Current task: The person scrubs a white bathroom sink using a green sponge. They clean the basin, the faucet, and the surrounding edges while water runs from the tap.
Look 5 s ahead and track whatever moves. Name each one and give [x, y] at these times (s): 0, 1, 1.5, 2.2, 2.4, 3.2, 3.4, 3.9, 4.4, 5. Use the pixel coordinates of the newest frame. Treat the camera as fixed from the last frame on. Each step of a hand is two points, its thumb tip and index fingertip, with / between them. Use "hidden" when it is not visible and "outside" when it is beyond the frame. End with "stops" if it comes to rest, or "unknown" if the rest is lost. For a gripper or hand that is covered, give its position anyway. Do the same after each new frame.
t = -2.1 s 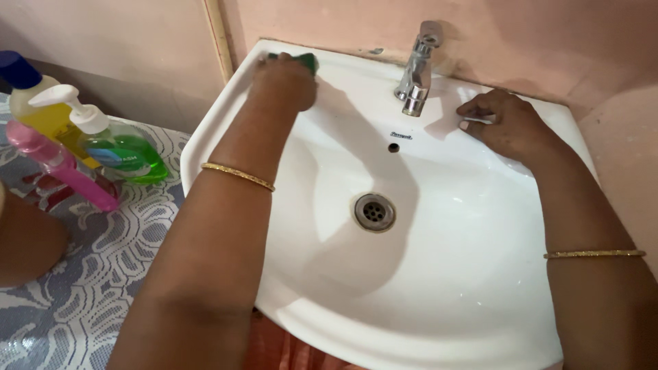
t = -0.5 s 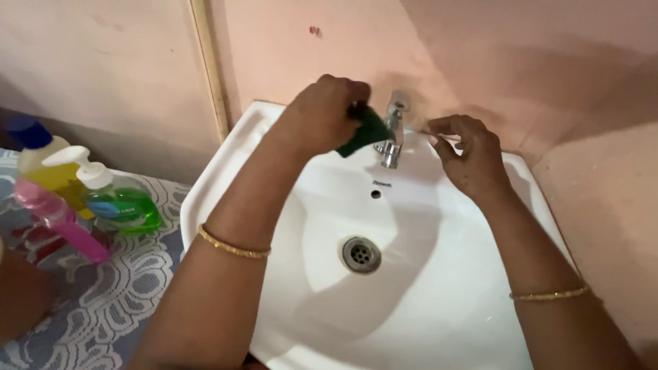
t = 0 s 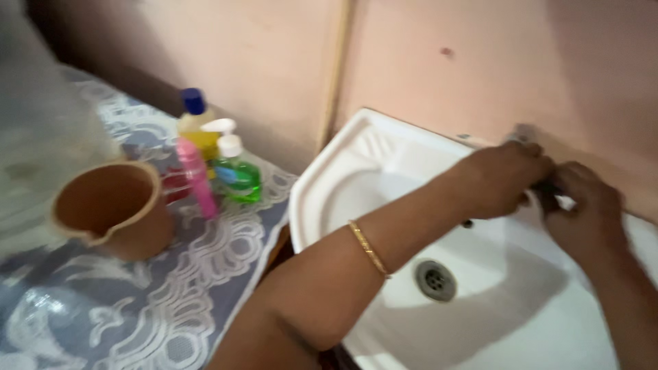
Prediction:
green scrub sponge: [545, 188] [548, 194] [537, 189] [534, 176] [611, 187] [524, 129] [520, 129] [533, 187] [501, 161] [556, 161]
left hand: [525, 202]/[545, 177] [529, 202]/[534, 184] [511, 201]/[513, 185] [495, 184]/[497, 165] [472, 163]/[490, 150] [476, 169]/[484, 155] [484, 171]/[487, 159] [579, 323]/[581, 311] [509, 290]/[509, 284] [492, 276]/[493, 274]
right hand: [538, 191]/[542, 175] [536, 199]/[533, 165] [541, 203]/[529, 167] [551, 188]/[551, 178] [630, 176]/[629, 180] [529, 140]/[532, 129] [531, 144]/[533, 132] [537, 170]/[527, 172] [539, 139]/[529, 139] [597, 145]/[598, 134]

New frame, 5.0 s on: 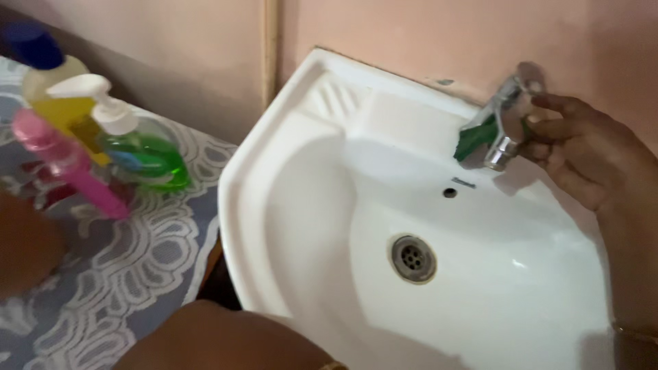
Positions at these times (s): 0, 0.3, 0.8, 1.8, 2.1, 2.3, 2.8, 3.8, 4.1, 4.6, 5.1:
green scrub sponge: [485, 135] [418, 161] [470, 190] [519, 183] [468, 153] [532, 179] [478, 173] [442, 184] [522, 182] [538, 174] [482, 170]
left hand: [453, 294]/[451, 286] [453, 283]/[450, 279] [544, 214]/[533, 211] [384, 182]/[393, 165] [386, 182]/[394, 167] [387, 183]/[395, 164] stops
right hand: [527, 115]/[521, 101] [448, 142]/[449, 123] [466, 183]/[471, 172] [515, 202]/[510, 186] [483, 185]/[459, 162] [520, 191]/[507, 175] [486, 182]/[480, 173] [454, 186]/[452, 172] [513, 188]/[506, 175] [536, 185]/[540, 172] [491, 180]/[482, 159]

